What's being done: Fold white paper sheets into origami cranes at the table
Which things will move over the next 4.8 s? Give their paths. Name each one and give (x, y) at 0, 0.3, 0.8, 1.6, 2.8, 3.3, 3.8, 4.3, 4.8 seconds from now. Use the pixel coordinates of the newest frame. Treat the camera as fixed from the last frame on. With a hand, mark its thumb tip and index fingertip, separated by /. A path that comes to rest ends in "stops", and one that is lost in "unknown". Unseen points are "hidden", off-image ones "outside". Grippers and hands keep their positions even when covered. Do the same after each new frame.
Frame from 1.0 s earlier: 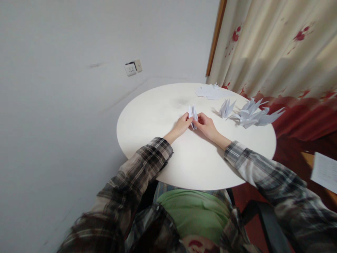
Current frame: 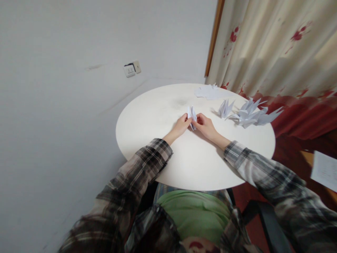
partly folded white paper crane: (192, 117) (192, 116) (192, 116) (193, 116) (193, 116) (196, 115) stops
left hand: (191, 118)/(192, 119) (191, 118)/(192, 119) (191, 118)/(192, 119) (191, 119)/(192, 120) (191, 119)/(192, 119) (196, 119)/(192, 119) (198, 123)/(193, 122) (194, 121)/(193, 121) (193, 121)/(192, 121)
right hand: (191, 121)/(194, 122) (191, 121)/(194, 122) (191, 121)/(194, 122) (192, 121)/(194, 122) (192, 122)/(194, 123) (196, 119)/(197, 120) (198, 117)/(199, 117) (196, 116)/(198, 117) (197, 115)/(198, 118)

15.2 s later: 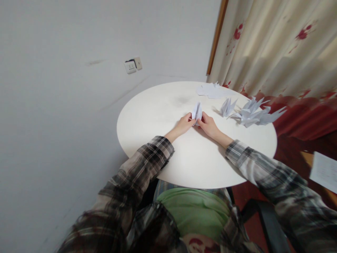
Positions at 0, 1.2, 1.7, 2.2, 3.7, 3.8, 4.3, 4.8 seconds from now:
left hand: (195, 120)/(196, 119) (195, 119)/(194, 118) (195, 114)/(193, 117) (194, 112)/(195, 116) (196, 119)/(195, 118) stops

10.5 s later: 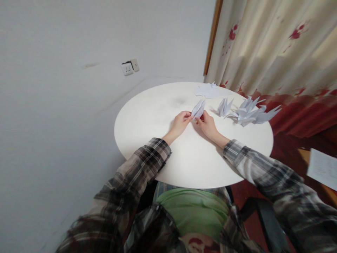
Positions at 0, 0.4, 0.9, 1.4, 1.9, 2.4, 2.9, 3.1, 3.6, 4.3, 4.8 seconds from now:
partly folded white paper crane: (198, 110) (200, 109) (199, 109) (193, 114) (192, 115) (193, 116) (193, 116) (191, 118) (190, 123) stops
left hand: (192, 117)/(192, 118) (191, 116)/(192, 115) (192, 118)/(190, 113) (193, 119)/(190, 117) (194, 120)/(191, 117) (194, 118)/(192, 118) (194, 117)/(191, 118) (193, 116)/(191, 118) (193, 116)/(192, 116) (191, 114)/(190, 111) (190, 112)/(189, 112)
right hand: (196, 118)/(197, 117) (198, 116)/(201, 116) (197, 117)/(199, 116) (192, 123)/(192, 121) (192, 121)/(197, 115) (193, 121)/(196, 121) (193, 120)/(195, 121) (192, 121)/(194, 122) (193, 125)/(193, 125) (192, 126)/(191, 125) (191, 127)/(189, 126)

